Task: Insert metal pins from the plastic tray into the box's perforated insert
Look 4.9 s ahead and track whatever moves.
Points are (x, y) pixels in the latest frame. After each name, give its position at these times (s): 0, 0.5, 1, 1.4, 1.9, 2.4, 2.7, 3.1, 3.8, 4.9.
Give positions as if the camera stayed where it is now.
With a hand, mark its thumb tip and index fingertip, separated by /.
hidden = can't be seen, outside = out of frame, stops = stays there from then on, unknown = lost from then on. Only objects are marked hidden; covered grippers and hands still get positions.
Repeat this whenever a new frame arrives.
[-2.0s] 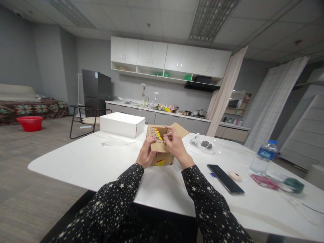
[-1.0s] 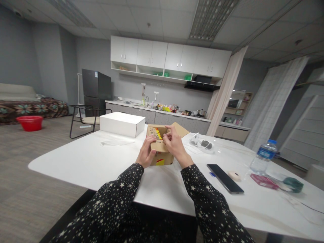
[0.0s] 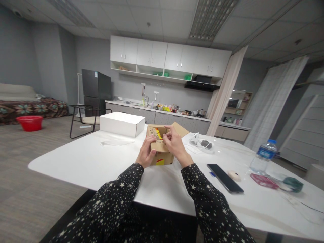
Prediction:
right hand: (164, 136)/(163, 128) (164, 136)/(163, 128) (164, 136)/(162, 128) (164, 136)/(162, 129) (164, 136)/(162, 129) (163, 136)/(162, 129) (164, 136)/(163, 129) (163, 136)/(161, 129) (163, 137)/(159, 130) (160, 139)/(158, 136)

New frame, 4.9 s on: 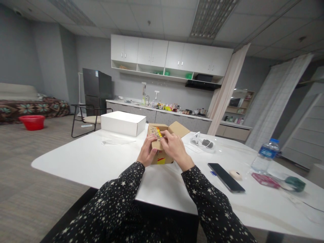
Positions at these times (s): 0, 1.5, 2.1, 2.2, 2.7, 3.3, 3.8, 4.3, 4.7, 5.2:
thin metal pin: hidden hidden hidden hidden hidden hidden hidden (188, 163) (191, 160) (192, 156)
left hand: (156, 150)/(158, 139) (156, 149)/(158, 139) (155, 148)/(157, 139) (155, 148)/(157, 139) (154, 149)/(158, 138) (149, 143)/(152, 137) (149, 144)/(153, 138) (150, 144)/(153, 138) (150, 144)/(153, 138) (155, 149)/(157, 139)
right hand: (161, 138)/(160, 135) (163, 142)/(160, 141) (187, 139)/(187, 144) (188, 144)/(190, 151) (189, 165)/(188, 165) (189, 170)/(188, 170) (189, 170)/(189, 170) (189, 163)/(193, 167) (189, 159)/(191, 161) (191, 150)/(193, 151)

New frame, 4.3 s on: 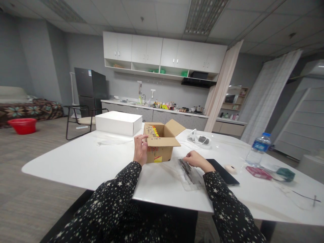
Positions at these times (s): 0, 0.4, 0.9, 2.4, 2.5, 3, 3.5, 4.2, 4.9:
thin metal pin: (184, 160) (186, 157) (187, 153) (163, 132) (163, 133) (162, 133) (161, 134) stops
left hand: (144, 142)/(148, 137) (145, 143)/(148, 137) (150, 148)/(152, 137) (149, 148)/(151, 138) (149, 148)/(151, 138) (150, 148)/(151, 138) (150, 147)/(151, 138) (156, 149)/(154, 139) (159, 149)/(153, 139)
right hand: (185, 160)/(189, 164) (185, 156)/(187, 158) (186, 147)/(188, 148) (162, 131)/(163, 128) (162, 131)/(163, 129) (163, 131)/(161, 130) (163, 130)/(161, 132) (163, 130)/(160, 137) (163, 130)/(159, 133)

